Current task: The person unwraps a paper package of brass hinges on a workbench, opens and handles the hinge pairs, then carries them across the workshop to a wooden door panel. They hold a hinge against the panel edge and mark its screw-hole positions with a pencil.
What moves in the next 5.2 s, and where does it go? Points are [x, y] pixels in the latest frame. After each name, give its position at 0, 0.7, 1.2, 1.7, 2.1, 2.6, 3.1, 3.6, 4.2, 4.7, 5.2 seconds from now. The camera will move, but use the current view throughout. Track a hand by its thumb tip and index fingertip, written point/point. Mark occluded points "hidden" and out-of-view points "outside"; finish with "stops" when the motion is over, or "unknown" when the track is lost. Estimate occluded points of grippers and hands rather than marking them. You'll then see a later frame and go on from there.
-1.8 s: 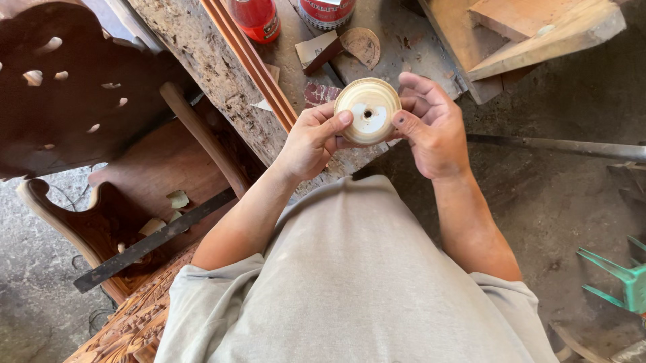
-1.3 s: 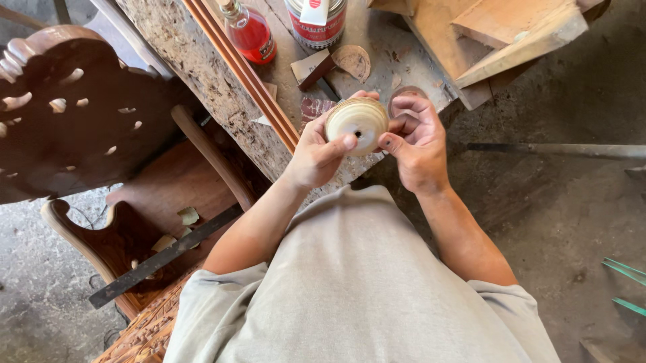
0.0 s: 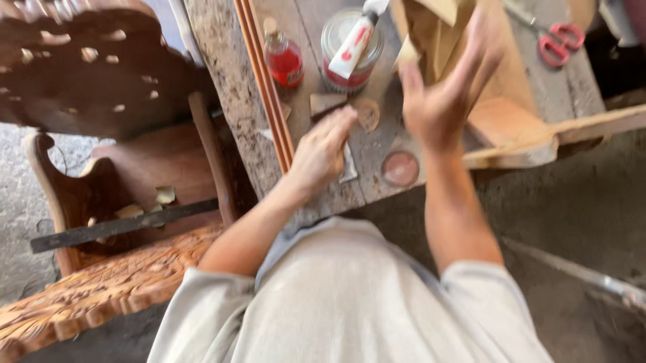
red labeled tin can: [349, 52] [363, 51] [356, 49] stops
white and red tube: [354, 43] [360, 55] [359, 23] stops
brown paper bag: [434, 35] [498, 111] [390, 113] [384, 148] [398, 145] [369, 162] [360, 147] [374, 131] [387, 151] [392, 165] [368, 184]
white paper receipt: hidden [482, 53] [377, 158] [358, 163] [348, 135] hidden hidden hidden hidden hidden hidden
left hand: [340, 142]/[352, 115] [380, 82]/[331, 33] [356, 85]/[345, 56] [350, 166]/[359, 141] [364, 188]/[370, 156] [353, 162]/[350, 141] [351, 122]/[329, 122] [357, 116]/[344, 99] [372, 153]/[372, 128] [373, 183]/[380, 156] [347, 191]/[354, 177]
right hand: [404, 71]/[448, 44] [602, 102]/[589, 99] [425, 159]/[429, 149] [400, 183]/[427, 144] [379, 188]/[434, 144] [388, 140]/[410, 114] [360, 164]/[367, 123] [376, 152]/[383, 135] [390, 153]/[470, 98] [382, 187]/[412, 107] [440, 203]/[462, 165]

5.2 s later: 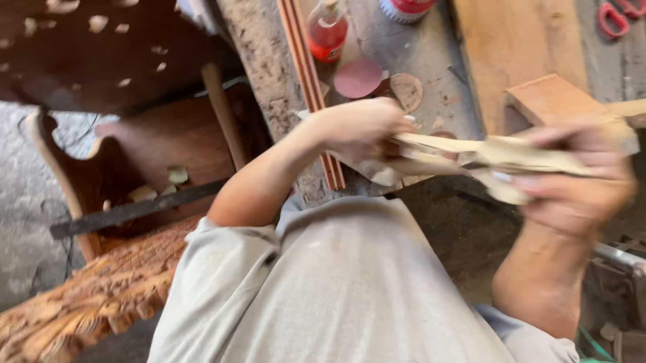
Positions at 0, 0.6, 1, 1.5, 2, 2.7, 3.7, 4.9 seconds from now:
brown paper bag: [424, 156] [417, 146] [419, 170] [428, 153] [432, 166] [388, 143] [368, 143] [369, 149]
white paper receipt: hidden [454, 113] [433, 123] [463, 132] [502, 149] [487, 130] [426, 59] [426, 59]
torn brown paper scrap: [530, 161] [468, 85] stops
left hand: [400, 164]/[408, 149] [426, 136]/[441, 112] [407, 156]/[443, 141] [404, 161]/[430, 155] [373, 202]/[364, 201] [390, 196]/[380, 191] [408, 162]/[408, 164] [363, 135]/[373, 137]
right hand: [510, 176]/[540, 136] [460, 126]/[477, 87] [438, 155]/[433, 143] [462, 154]/[470, 138] [485, 179]/[495, 171] [474, 169]/[493, 141] [420, 170]/[422, 156] [433, 149]/[439, 133]

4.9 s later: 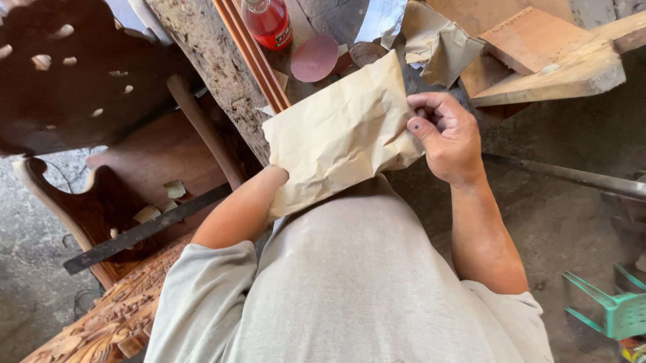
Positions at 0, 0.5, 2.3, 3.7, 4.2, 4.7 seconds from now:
brown paper bag: [343, 133] [353, 130] [463, 86] [590, 78] [596, 84] [505, 70]
yellow hinge blister pack: hidden hidden [339, 111] [322, 109] [335, 122] [336, 126]
yellow hinge blister pack: hidden hidden [325, 78] [361, 124] stops
left hand: [336, 119]/[347, 119] [354, 115]/[367, 112] [327, 94]/[335, 86] [323, 94]/[321, 94] [320, 82]/[352, 106] [318, 88]/[348, 95]
right hand: [410, 119]/[412, 101] [421, 107]/[423, 87] [534, 100]/[539, 65] [576, 57]/[581, 3] [584, 46]/outside [596, 60]/outside

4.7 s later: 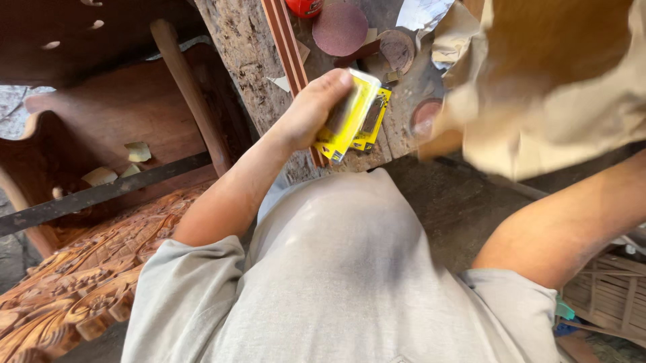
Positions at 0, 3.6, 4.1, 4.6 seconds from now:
white paper receipt: [424, 13] hidden [461, 73] [482, 55]
torn brown paper scrap: [456, 42] [487, 56] [447, 82] [463, 68]
yellow hinge blister pack: [348, 114] [357, 143] stops
right hand: [645, 99]/outside [436, 78]/[466, 54] [452, 72]/[447, 68] [460, 88]/[499, 65]

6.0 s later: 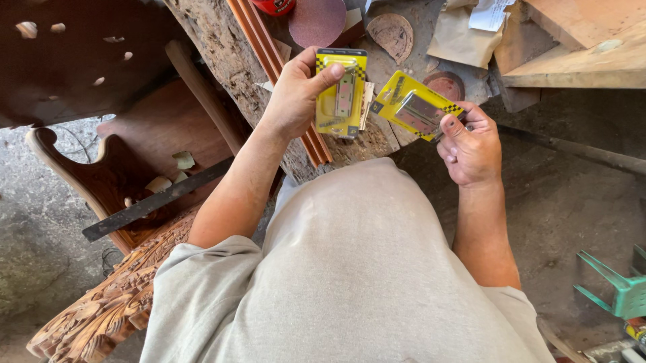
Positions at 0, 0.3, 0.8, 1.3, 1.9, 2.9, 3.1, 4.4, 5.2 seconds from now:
yellow hinge blister pack: [419, 108] [413, 102] [377, 104] [370, 97] stops
yellow hinge blister pack: [340, 92] [329, 86] [315, 82] [306, 84] [323, 82] [387, 110] [386, 108] [400, 120] [422, 72]
small silver metal piece: hidden [346, 135] [346, 135] [372, 102] [403, 62] [393, 63] stops
left hand: [341, 69]/[342, 62] [316, 61]/[321, 52] [318, 73]/[313, 51] [308, 71]/[302, 52] [319, 75]/[320, 52] [367, 103]/[362, 94] [367, 101]/[361, 93] [371, 98]/[373, 85] [362, 112]/[382, 71]
right hand: [451, 117]/[451, 109] [445, 116]/[445, 109] [399, 127]/[399, 109] [347, 143]/[336, 130] [410, 70]/[417, 47] [402, 127]/[408, 104] [397, 123]/[410, 104] [414, 135]/[420, 112] [373, 131]/[386, 111]

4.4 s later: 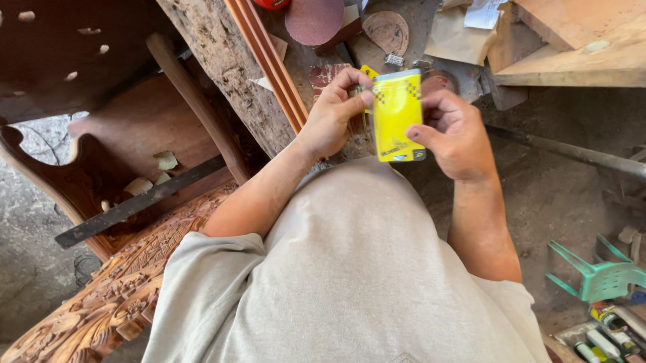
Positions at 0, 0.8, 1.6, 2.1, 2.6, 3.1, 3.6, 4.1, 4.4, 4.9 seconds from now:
yellow hinge blister pack: [399, 116] [421, 69] stops
brass hinge: hidden [376, 103] [372, 103] [372, 125] [374, 136] [386, 129] [388, 131] [391, 129] [392, 130] [396, 132]
brass hinge: hidden hidden [429, 116] [402, 127] hidden hidden hidden hidden hidden hidden
left hand: [369, 94]/[371, 81] [363, 108]/[381, 67] [370, 97]/[375, 81] [390, 134]/[382, 124] [389, 127]/[393, 120] [381, 122]/[387, 118] [382, 123]/[379, 123] [383, 124]/[380, 121] [387, 127]/[385, 124] [389, 129]/[387, 125]
right hand: [412, 131]/[417, 108] [373, 126]/[385, 107] [438, 117]/[440, 97] [398, 131]/[402, 125] [388, 143]/[392, 125] [406, 132]/[405, 120] [392, 142]/[401, 130] [394, 139]/[403, 129] [396, 139]/[404, 128] [397, 144]/[410, 135]

